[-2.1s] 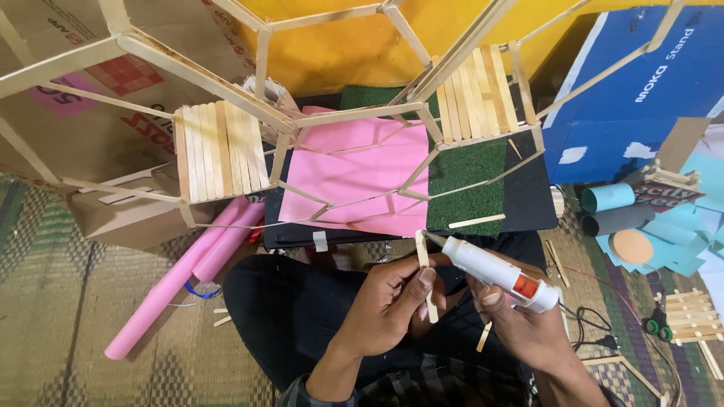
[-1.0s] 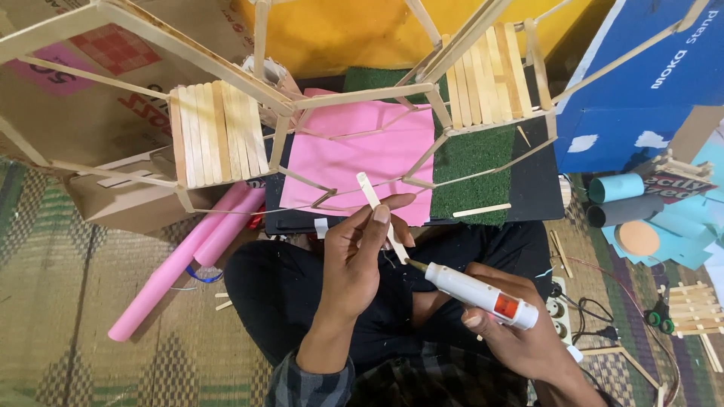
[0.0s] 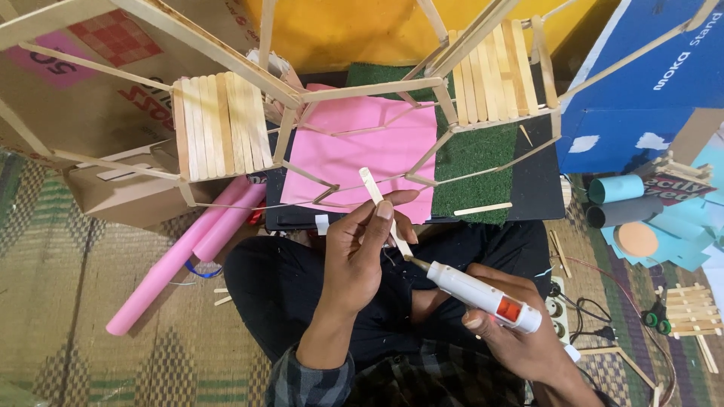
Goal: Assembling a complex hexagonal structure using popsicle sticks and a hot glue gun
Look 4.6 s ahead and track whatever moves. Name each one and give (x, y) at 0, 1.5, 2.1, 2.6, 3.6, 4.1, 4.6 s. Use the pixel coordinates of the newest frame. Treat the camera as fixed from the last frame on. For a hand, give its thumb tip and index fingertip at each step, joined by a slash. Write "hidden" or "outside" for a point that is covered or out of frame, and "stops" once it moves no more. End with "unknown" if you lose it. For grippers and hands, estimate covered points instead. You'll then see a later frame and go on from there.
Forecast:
white hot glue gun: (482, 295) (478, 294) (475, 297) (473, 293) (478, 293) (507, 296) (488, 252)
wooden popsicle stick: (386, 214) (385, 214) (384, 214) (383, 213) (380, 214) (386, 219) (410, 245)
left hand: (390, 210)/(414, 193) (388, 211)/(413, 195) (388, 210)/(412, 194) (386, 210)/(411, 193) (383, 210)/(408, 194) (389, 218)/(413, 200) (414, 248)/(431, 247)
right hand: (457, 317)/(470, 324) (452, 316)/(463, 317) (449, 318)/(459, 313) (450, 317)/(460, 307) (449, 315)/(460, 310) (477, 315)/(480, 316) (463, 273)/(464, 278)

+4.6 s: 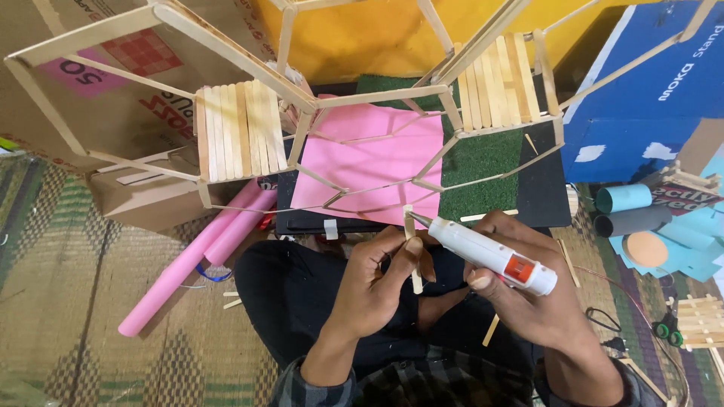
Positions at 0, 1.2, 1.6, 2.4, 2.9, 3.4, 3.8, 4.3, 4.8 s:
white hot glue gun: (489, 254) (534, 244) (681, 286) (656, 304) stops
wooden popsicle stick: (413, 249) (405, 250) (372, 264) (466, 256) (570, 170) (593, 112) (601, 80) (559, 43) (551, 48)
left hand: (416, 251)/(433, 251) (410, 247)/(433, 242) (384, 267)/(395, 256) (481, 263)/(480, 251) (588, 173)/(565, 181) (617, 103)/(592, 123) (548, 168)/(536, 136) (522, 88)/(525, 29) (527, 80)/(523, 39)
right hand: (464, 274)/(466, 280) (514, 255)/(510, 235) (718, 278)/(691, 268) (665, 298)/(670, 313) (576, 224)/(595, 206) (601, 128)/(595, 146) (613, 98)/(612, 108) (563, 70)/(557, 90) (555, 80)/(556, 84)

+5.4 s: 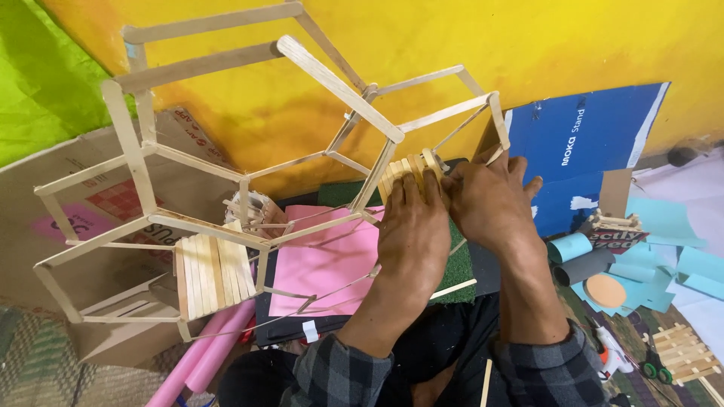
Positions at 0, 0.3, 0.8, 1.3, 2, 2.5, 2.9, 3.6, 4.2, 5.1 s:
wooden popsicle stick: (437, 172) (435, 172) (439, 175) (445, 184) (446, 188) (447, 187) (447, 190) stops
left hand: (430, 209)/(427, 173) (427, 211)/(427, 176) (429, 210)/(427, 180) (427, 216)/(432, 189) (430, 223)/(436, 194) (427, 221)/(437, 194) (430, 219)/(442, 191) (433, 205)/(428, 178) stops
right hand: (454, 190)/(451, 190) (450, 190)/(450, 195) (450, 185)/(454, 189) (457, 205)/(446, 196) (461, 225)/(451, 216) (463, 226)/(453, 216) (465, 239)/(457, 220) (461, 233)/(457, 228) (462, 231)/(455, 230) (463, 228)/(455, 220)

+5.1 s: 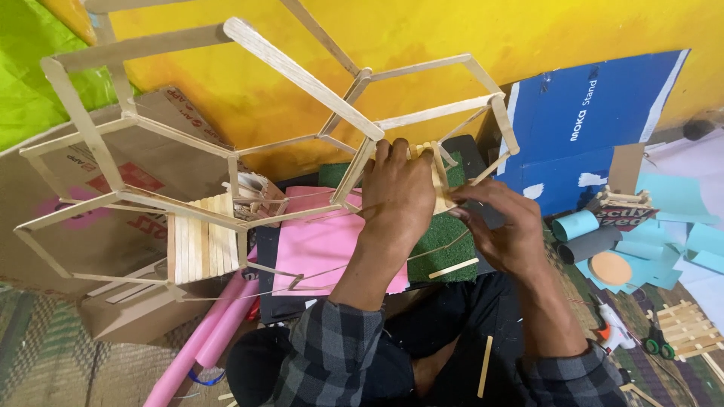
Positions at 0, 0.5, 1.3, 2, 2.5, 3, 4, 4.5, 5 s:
hexagonal popsicle stick structure: (296, 199) (296, 199) (296, 199) (296, 199) (284, 220) (287, 212) (290, 206) stops
left hand: (417, 177)/(425, 158) (414, 174)/(424, 150) (431, 268)/(456, 218) (128, 346)/(61, 343) (126, 291)/(117, 225) (161, 291)/(133, 212) (179, 286)/(132, 216) (188, 288)/(137, 222) (181, 305)/(138, 226)
right hand: (456, 208)/(448, 200) (456, 207)/(448, 207) (456, 218)/(455, 207) (491, 228)/(514, 198) (439, 201)/(456, 123) (431, 192)/(449, 117) (436, 198)/(465, 134) (436, 199)/(463, 134) (428, 198)/(446, 144)

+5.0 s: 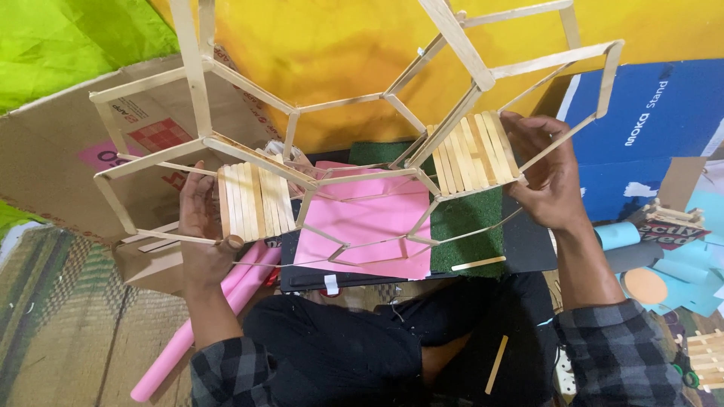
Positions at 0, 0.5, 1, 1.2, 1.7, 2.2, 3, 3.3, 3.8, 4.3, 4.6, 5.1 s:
left hand: (243, 251)/(202, 170) (242, 247)/(202, 171) (227, 247)/(158, 243) (252, 263)/(202, 256) (240, 316)/(230, 325) (301, 324)/(292, 314) (328, 317)/(323, 299) (323, 312)/(317, 293) (327, 315)/(322, 299) (378, 346)/(369, 311) (390, 349)/(383, 317) (374, 342)/(373, 312)
right hand: (494, 178)/(526, 122) (509, 189)/(518, 130) (513, 192)/(525, 131) (522, 201)/(539, 128) (564, 256)/(591, 221) (497, 306)/(490, 296) (458, 312)/(459, 321) (461, 315)/(446, 303) (452, 318)/(453, 329) (439, 344)/(437, 330) (426, 357)/(422, 347) (425, 356)/(421, 349)

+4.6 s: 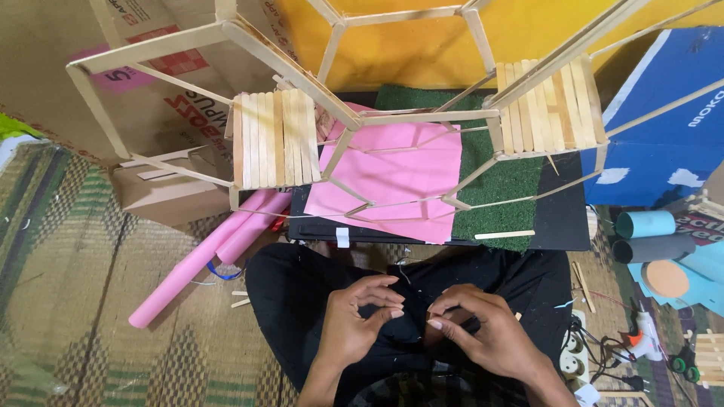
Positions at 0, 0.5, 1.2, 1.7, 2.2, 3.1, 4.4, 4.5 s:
left hand: (399, 314)/(396, 281) (383, 305)/(386, 275) (391, 303)/(387, 273) (395, 300)/(383, 268) (383, 302)/(382, 268) (418, 325)/(413, 300) (424, 362)/(422, 350) (428, 360)/(422, 349)
right hand: (437, 327)/(434, 316) (436, 327)/(433, 319) (436, 328)/(433, 321) (433, 328)/(431, 321) (432, 328)/(430, 322) (435, 324)/(422, 319) (423, 354)/(426, 331) (423, 353)/(426, 328)

